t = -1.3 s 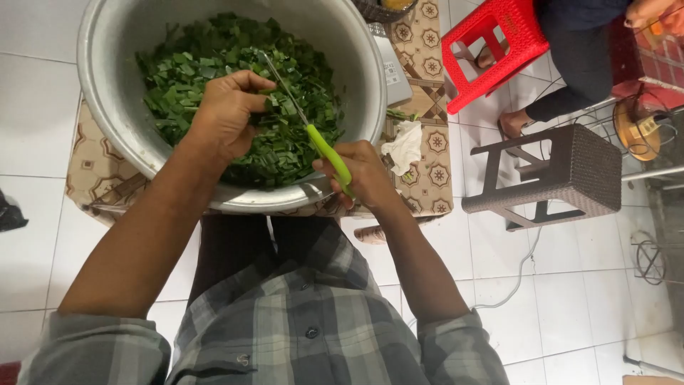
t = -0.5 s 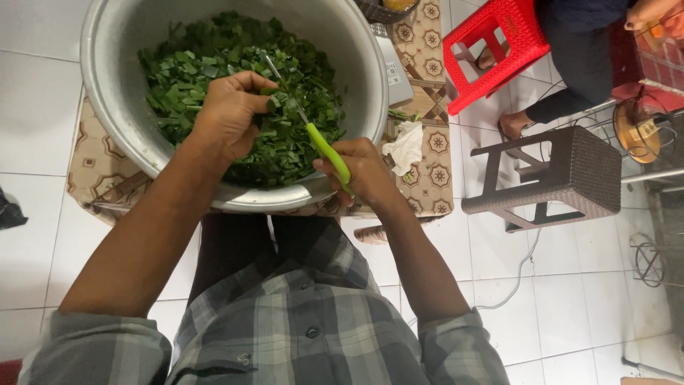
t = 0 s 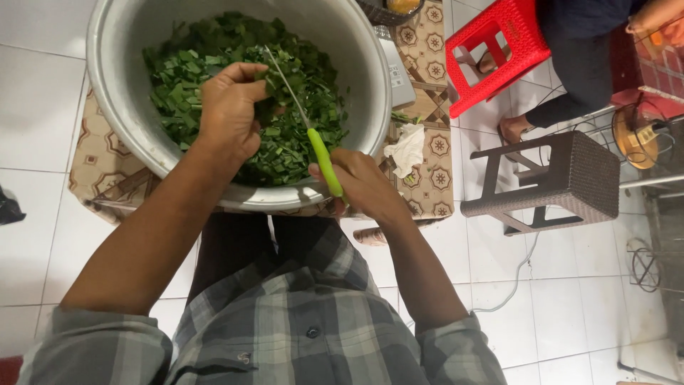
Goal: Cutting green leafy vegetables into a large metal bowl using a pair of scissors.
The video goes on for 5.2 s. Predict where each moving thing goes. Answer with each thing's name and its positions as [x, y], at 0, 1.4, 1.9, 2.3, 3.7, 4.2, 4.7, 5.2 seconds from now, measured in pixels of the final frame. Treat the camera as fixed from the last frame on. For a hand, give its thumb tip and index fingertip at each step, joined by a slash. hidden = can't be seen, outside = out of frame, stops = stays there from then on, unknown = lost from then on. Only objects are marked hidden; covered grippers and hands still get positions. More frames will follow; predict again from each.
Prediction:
bunch of green leaves: [267, 91] [263, 85] [265, 89] [262, 95] [254, 87] [254, 80] [249, 89] [247, 88]
left hand: [272, 85]/[267, 72] [261, 96]/[258, 75] [266, 102]/[261, 79] [266, 101]/[262, 83] [261, 96]/[250, 76] [262, 89]/[255, 69] [267, 97]/[252, 81] [251, 96]/[257, 90]
right hand: [309, 167]/[322, 182] [325, 169]/[327, 183] [308, 165]/[320, 182] [312, 169]/[317, 180] [312, 162]/[322, 176] [317, 162]/[323, 179] [305, 167]/[315, 186] [319, 170]/[328, 182]

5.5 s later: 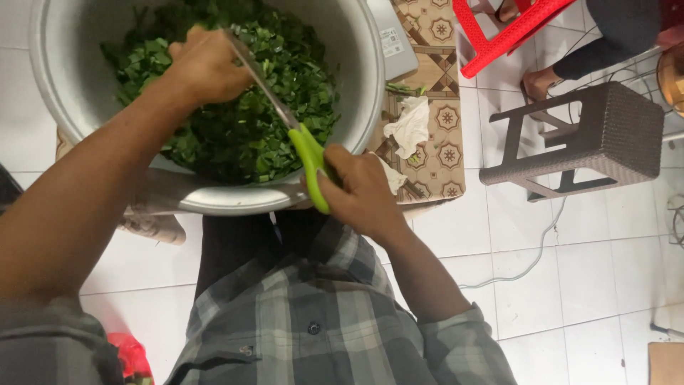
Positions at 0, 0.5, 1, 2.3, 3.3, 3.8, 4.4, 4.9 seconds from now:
green-handled scissors: [296, 129] [307, 127] [354, 112] [288, 124] [286, 142] [285, 142] [305, 122] [324, 126]
small green leaf piece: hidden hidden [274, 19] [244, 84] [236, 95] [228, 81] hidden hidden
left hand: [255, 70]/[252, 71] [287, 54]/[287, 34] [272, 31]/[269, 28] [247, 88]/[246, 82] [237, 91]/[226, 80] [232, 81]/[210, 71] [225, 88]/[250, 84] [246, 109]/[256, 108]
right hand: [313, 172]/[320, 186] [331, 170]/[345, 176] [351, 155]/[356, 166] [298, 162]/[313, 183] [300, 182]/[311, 194] [297, 179]/[312, 200] [312, 160]/[319, 178] [330, 166]/[344, 185]

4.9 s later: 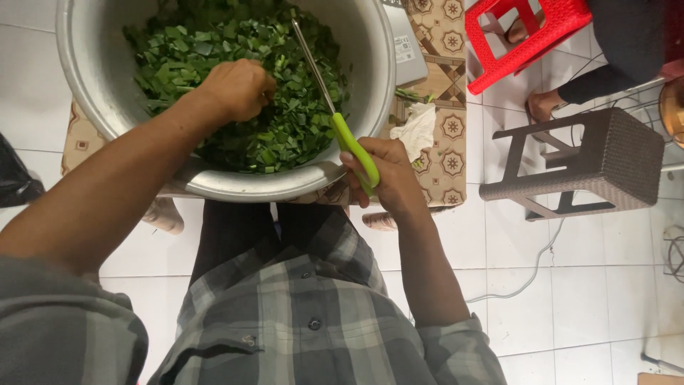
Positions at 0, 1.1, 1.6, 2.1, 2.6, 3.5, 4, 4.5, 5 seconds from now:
green-handled scissors: [337, 117] [314, 122] [304, 121] [309, 117] [323, 105] [378, 81] [343, 108] [310, 122] [308, 127]
small green leaf piece: hidden [277, 70] [279, 67] [282, 48] hidden hidden hidden hidden hidden
folded green leaves: hidden hidden hidden hidden hidden hidden [266, 33] [249, 37] [239, 31]
left hand: [259, 101]/[269, 100] [277, 71]/[272, 66] [282, 65]/[271, 65] [282, 49]/[271, 45] [268, 46]/[255, 42] [308, 122]/[319, 122] [280, 42]/[273, 39] [267, 51]/[246, 35] [255, 40]/[237, 27]
right hand: [339, 155]/[351, 176] [319, 164]/[330, 185] [309, 158]/[323, 185] [322, 161]/[314, 176] [330, 146]/[333, 163] [386, 125]/[361, 130] [347, 148]/[344, 163] [314, 164]/[328, 176] [312, 176]/[322, 180]

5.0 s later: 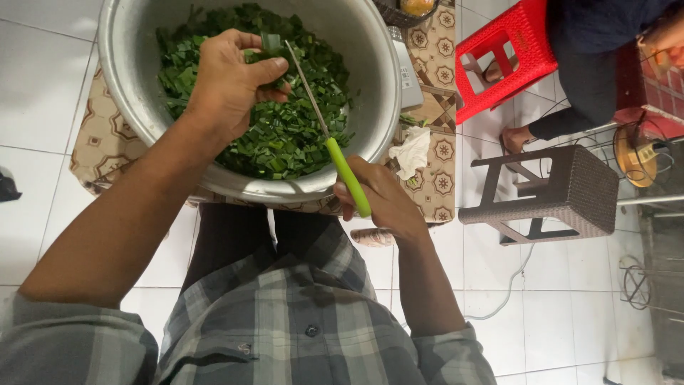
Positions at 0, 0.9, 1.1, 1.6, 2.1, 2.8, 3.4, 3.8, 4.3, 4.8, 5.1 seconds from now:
green-handled scissors: [330, 141] [331, 139] [329, 137] [329, 142] [326, 138] [334, 144] [322, 138] [327, 139] [323, 127] stops
folded green leaves: [271, 51] [283, 81] [277, 79] [278, 70] [278, 82] [273, 87] [274, 89] [275, 78] [290, 84] [283, 70] [289, 77]
left hand: [286, 61]/[270, 48] [298, 92]/[283, 63] [296, 89]/[279, 75] [293, 79]/[278, 67] [293, 94]/[272, 73] [283, 82]/[280, 78] [290, 91]/[282, 83] [285, 75]/[280, 66] [300, 78]/[295, 70] [293, 72]/[274, 65] [297, 81]/[286, 70]
right hand: [332, 186]/[337, 191] [335, 181]/[333, 183] [331, 178]/[335, 187] [332, 175]/[335, 190] [329, 174]/[334, 187] [336, 173]/[342, 194] [325, 172]/[332, 191] [328, 171]/[336, 191] [321, 161]/[326, 180] stops

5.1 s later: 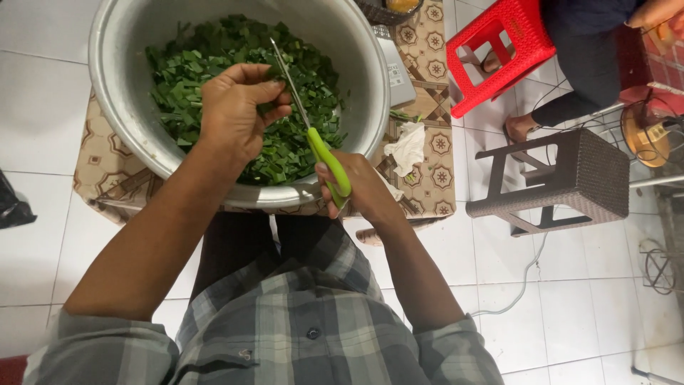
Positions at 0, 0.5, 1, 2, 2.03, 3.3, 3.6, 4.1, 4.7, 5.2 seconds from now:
green-handled scissors: [311, 132] [311, 132] [323, 137] [314, 133] [314, 133] [351, 116] [362, 114] [364, 117] [370, 116] [370, 117]
folded green leaves: [275, 81] [267, 82] [267, 106] [279, 83] [278, 83] hidden hidden hidden hidden hidden
pile of chopped greens: [246, 99] [246, 99] [246, 99] [246, 99] [246, 99] [246, 104] [251, 99] [255, 104] [257, 112] [260, 103]
left hand: [283, 85]/[271, 75] [282, 89]/[259, 83] [260, 105]/[271, 92] [282, 80]/[270, 70] [283, 80]/[270, 69] [309, 141]/[294, 121] [331, 138]/[336, 130] [293, 123]/[296, 108] [246, 53]/[222, 31] [324, 162]/[319, 151]
right hand: [314, 164]/[322, 182] [315, 168]/[328, 186] [325, 169]/[335, 189] [315, 166]/[324, 185] [315, 167]/[324, 185] [351, 154]/[344, 168] [363, 150]/[350, 160] [366, 158]/[352, 164] [371, 157]/[355, 164] [372, 156]/[353, 162]

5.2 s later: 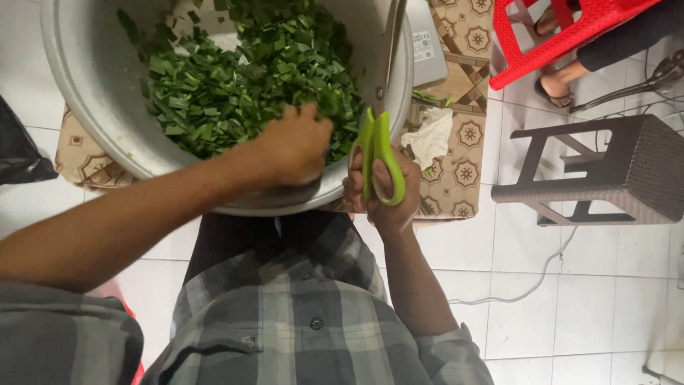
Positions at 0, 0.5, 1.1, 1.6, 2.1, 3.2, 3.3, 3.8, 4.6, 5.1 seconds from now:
green-handled scissors: [377, 112] [381, 114] [377, 112] [374, 112] [368, 120] [324, 128] [322, 129] [318, 134] [309, 128] [305, 139]
broad green leaf: hidden hidden hidden hidden [277, 58] [277, 56] [278, 55] [286, 59] [268, 54] [255, 60]
left hand: [325, 155]/[322, 138] [259, 117]/[267, 118] [309, 167]/[310, 141] [304, 151]/[303, 150] [284, 63]/[281, 65] [281, 64]/[284, 66] [282, 65]/[283, 65] [281, 67]/[266, 58] [273, 62]/[268, 61] [268, 68]/[260, 68]
right hand: [375, 162]/[353, 165] [378, 162]/[356, 166] [375, 160]/[353, 166] [373, 160]/[351, 166] [372, 172]/[357, 181] [326, 173]/[323, 192] [324, 175]/[325, 192] [320, 188]/[325, 198] [308, 171]/[318, 187] [307, 189]/[308, 196]

